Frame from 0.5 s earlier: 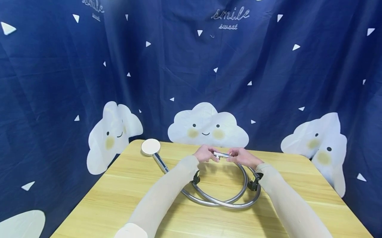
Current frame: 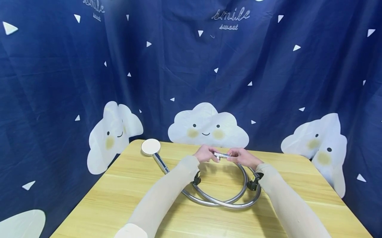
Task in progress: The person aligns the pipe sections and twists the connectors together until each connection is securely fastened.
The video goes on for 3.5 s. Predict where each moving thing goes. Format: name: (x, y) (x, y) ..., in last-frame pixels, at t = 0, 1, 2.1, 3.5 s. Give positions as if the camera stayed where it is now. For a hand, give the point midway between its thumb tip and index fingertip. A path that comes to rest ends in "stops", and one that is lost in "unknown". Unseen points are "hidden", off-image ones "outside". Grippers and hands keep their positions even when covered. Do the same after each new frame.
left hand: (219, 158) (220, 154) (215, 158) (210, 162)
right hand: (227, 159) (231, 160) (245, 162) (254, 169)

